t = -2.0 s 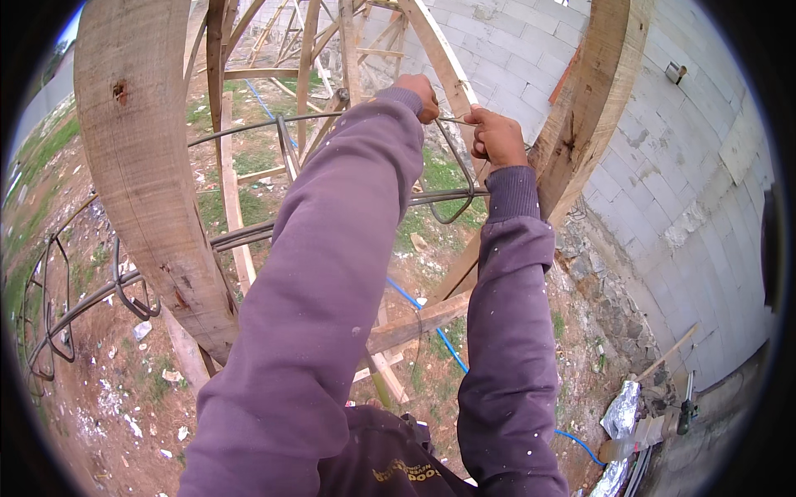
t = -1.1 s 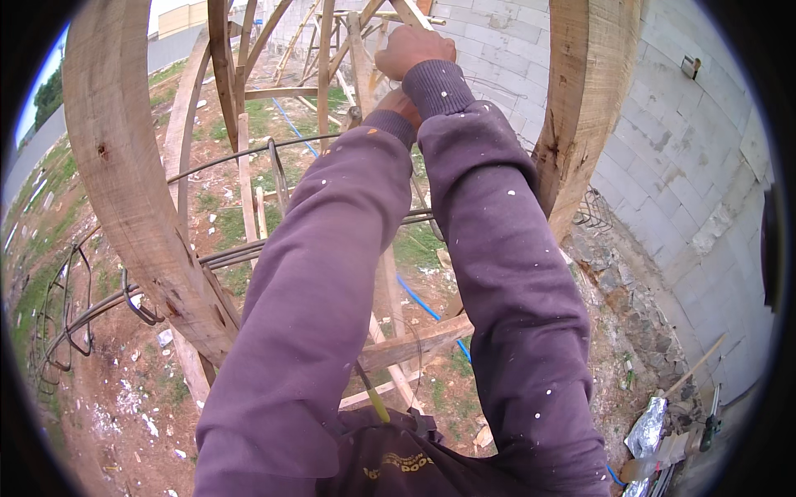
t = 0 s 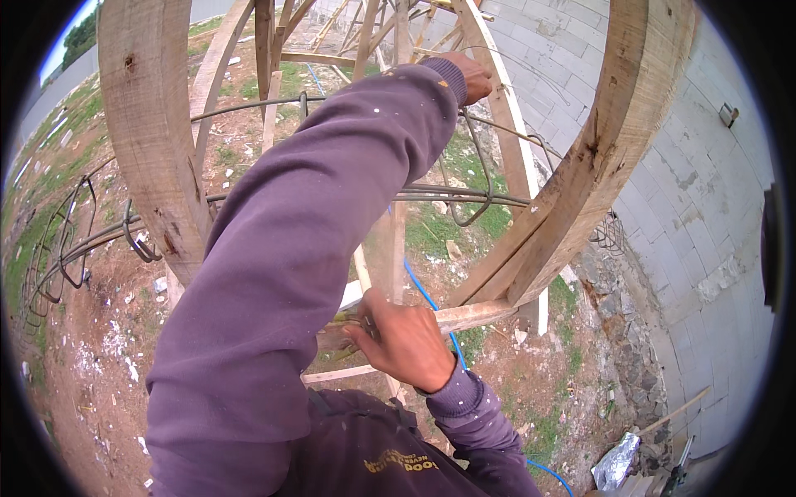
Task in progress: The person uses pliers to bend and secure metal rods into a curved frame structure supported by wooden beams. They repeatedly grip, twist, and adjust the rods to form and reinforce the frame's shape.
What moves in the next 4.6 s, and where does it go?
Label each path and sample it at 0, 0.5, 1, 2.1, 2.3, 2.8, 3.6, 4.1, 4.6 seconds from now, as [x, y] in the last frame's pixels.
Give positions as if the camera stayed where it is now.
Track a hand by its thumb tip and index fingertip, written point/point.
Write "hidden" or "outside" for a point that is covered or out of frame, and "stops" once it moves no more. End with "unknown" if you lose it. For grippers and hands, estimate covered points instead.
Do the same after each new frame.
green-handled pliers: [348, 326] [465, 359] [478, 381] [480, 218] [483, 214] [475, 224] [483, 230] [491, 223] [484, 225]
thin tie wire: [491, 52] [485, 32] [492, 66] [492, 66] [492, 66] [492, 66] [475, 54] [466, 66] [473, 83]
left hand: [468, 91]/[464, 91] [461, 93]/[456, 91] [510, 137]/[489, 132] [422, 111]/[419, 102] [422, 109]/[418, 100] [421, 107]/[446, 101] [446, 116]/[457, 109] [443, 123]/[452, 112] [436, 123]/[444, 115]
right hand: [355, 331]/[373, 314] [509, 369]/[522, 369] [476, 407]/[457, 376] [462, 203]/[452, 205] [464, 209]/[460, 210] [459, 222]/[460, 215] [462, 225]/[464, 212] [467, 224]/[467, 213] [457, 227]/[460, 216]

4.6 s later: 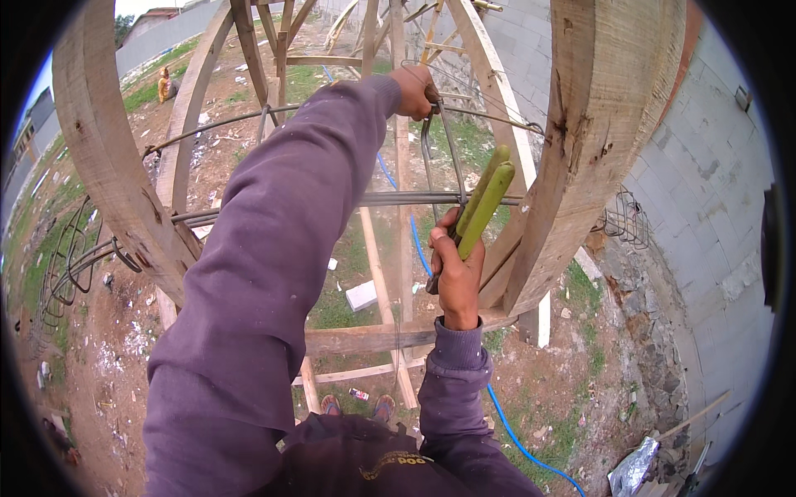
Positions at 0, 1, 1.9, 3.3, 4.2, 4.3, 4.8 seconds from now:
green-handled pliers: [469, 226] [462, 162] [505, 51] [452, 41] [463, 36] [466, 37] [489, 61]
thin tie wire: [429, 68] [419, 61] [409, 41] [391, 49] hidden hidden hidden
left hand: [421, 118]/[432, 108] [440, 110]/[448, 99] [446, 108]/[445, 107] [435, 116]/[443, 113] stops
right hand: [437, 230]/[442, 217] [466, 199]/[470, 196] [490, 48]/[494, 34] outside outside outside outside/[518, 9]

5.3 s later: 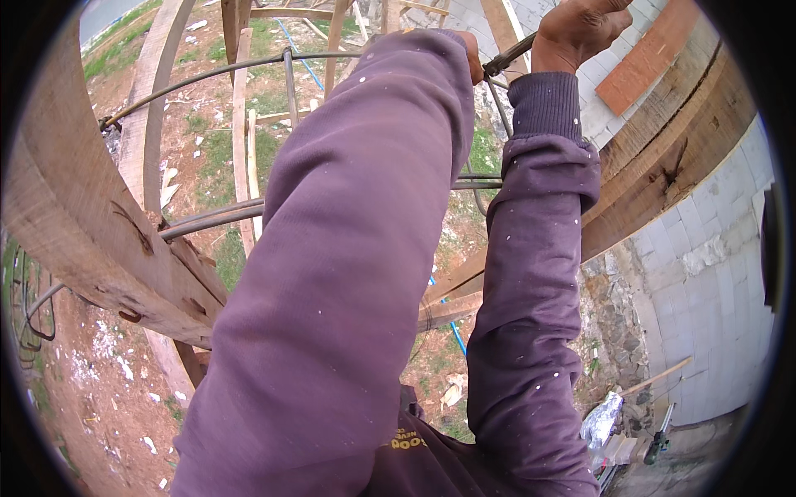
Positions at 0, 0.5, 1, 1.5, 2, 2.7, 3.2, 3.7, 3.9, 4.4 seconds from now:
green-handled pliers: [532, 42] [544, 23] [556, 64] [550, 40] [543, 21] [542, 27] outside [537, 1] outside [567, 14]
left hand: [462, 82]/[469, 85] [463, 83]/[468, 83] [462, 87]/[472, 87] [454, 85]/[467, 83] [451, 85]/[460, 80] [490, 35]/[504, 21] [553, 11]/[539, 7] [556, 34]/[545, 35] [548, 13]/[527, 3] [576, 38]/[562, 33]
right hand: outside outside [649, 30]/[624, 30] [656, 1]/outside outside outside outside outside outside outside

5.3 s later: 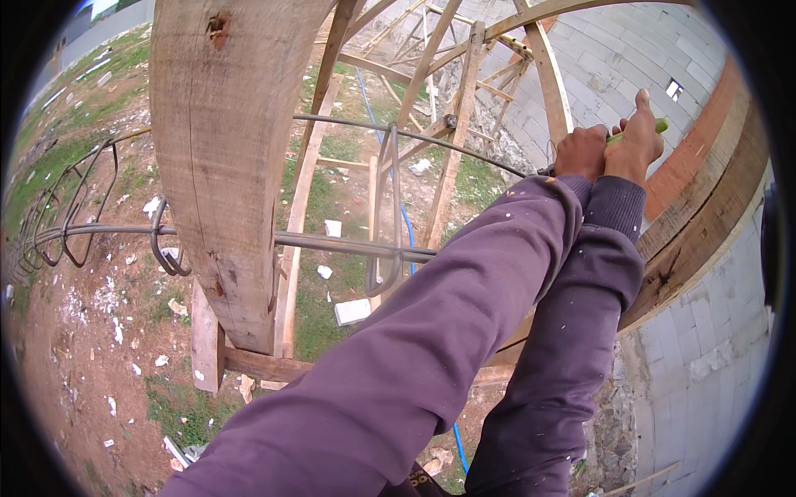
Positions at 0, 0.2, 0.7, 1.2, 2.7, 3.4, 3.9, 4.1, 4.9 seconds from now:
green-handled pliers: [614, 139] [608, 132] [589, 108] [588, 120] hidden [506, 477] outside outside [528, 388]
left hand: [605, 146]/[593, 141] [610, 167]/[602, 166] [593, 129]/[573, 121] [585, 127]/[579, 130] unknown
right hand: [639, 89]/[634, 110] [630, 82]/[630, 91] [604, 63]/[611, 73] [597, 59]/[616, 87] unknown

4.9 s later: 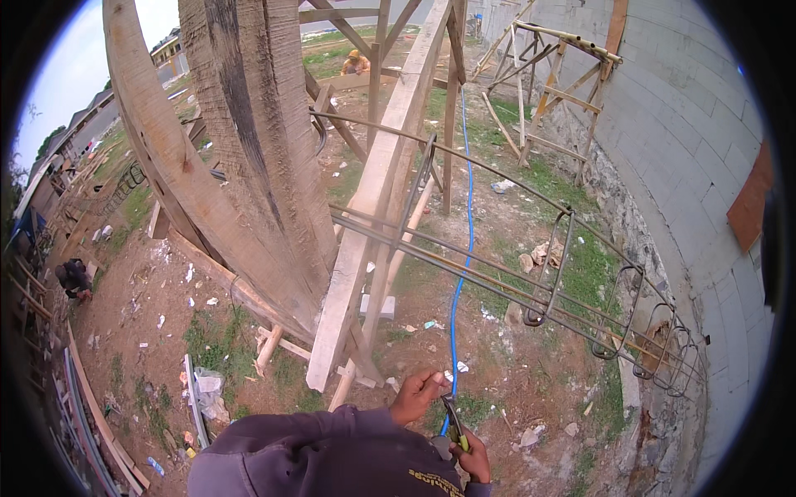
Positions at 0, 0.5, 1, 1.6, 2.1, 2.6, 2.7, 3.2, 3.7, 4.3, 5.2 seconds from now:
green-handled pliers: [460, 435] [528, 374] [654, 284] [594, 331] [599, 323] stops
thin tie wire: [442, 376] [402, 424] [448, 402] [454, 409] [518, 408] [511, 401] [501, 409] [517, 429] [607, 156] [446, 123] [435, 134]
left hand: [440, 377]/[444, 386] [397, 424]/[404, 431] [448, 404]/[449, 413] [449, 410]/[452, 417] [506, 418]/[509, 411] [494, 422]/[489, 412] [489, 417]/[485, 406] [494, 425]/[505, 429] [525, 88]/[607, 118] [427, 101]/[412, 107] [420, 121]/[396, 121]
right hand: [453, 445]/[457, 427] [564, 407]/[577, 372] [661, 298]/[668, 271] [595, 368]/[601, 366] [547, 399]/[537, 396] [516, 394]/[508, 398] [513, 395]/[505, 399] [516, 429]/[502, 429] [625, 185]/[577, 173] [467, 120]/[466, 112] [439, 125]/[452, 134]

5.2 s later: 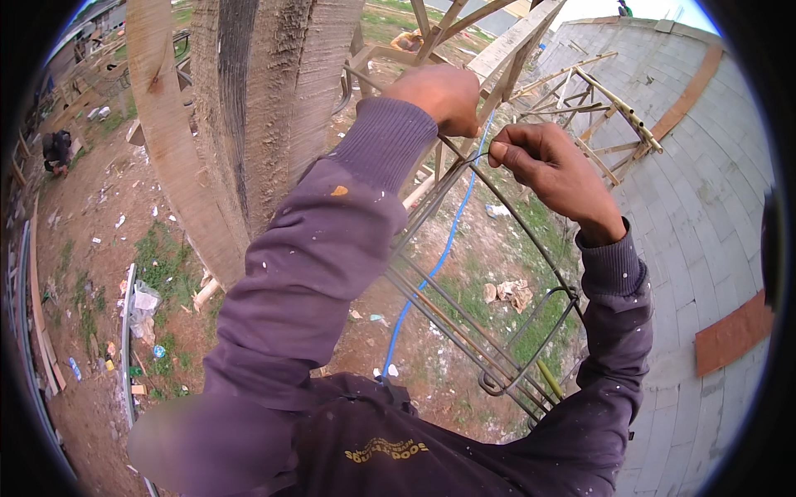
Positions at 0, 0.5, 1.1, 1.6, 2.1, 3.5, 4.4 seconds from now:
thin tie wire: [481, 154] [478, 152] [490, 151] [484, 156] [476, 162] [497, 144] [512, 144]
left hand: [468, 130]/[442, 117] [458, 134]/[452, 125] [487, 140]/[483, 128] [483, 139]/[479, 131] [457, 150]/[477, 143] [468, 151]/[485, 145] [493, 159]/[491, 146]
right hand: [496, 150]/[502, 165] [496, 157]/[496, 157] [492, 171]/[498, 171] [492, 164]/[493, 184] [469, 183]/[464, 212] [516, 135]/[524, 128] [528, 155]/[525, 148]

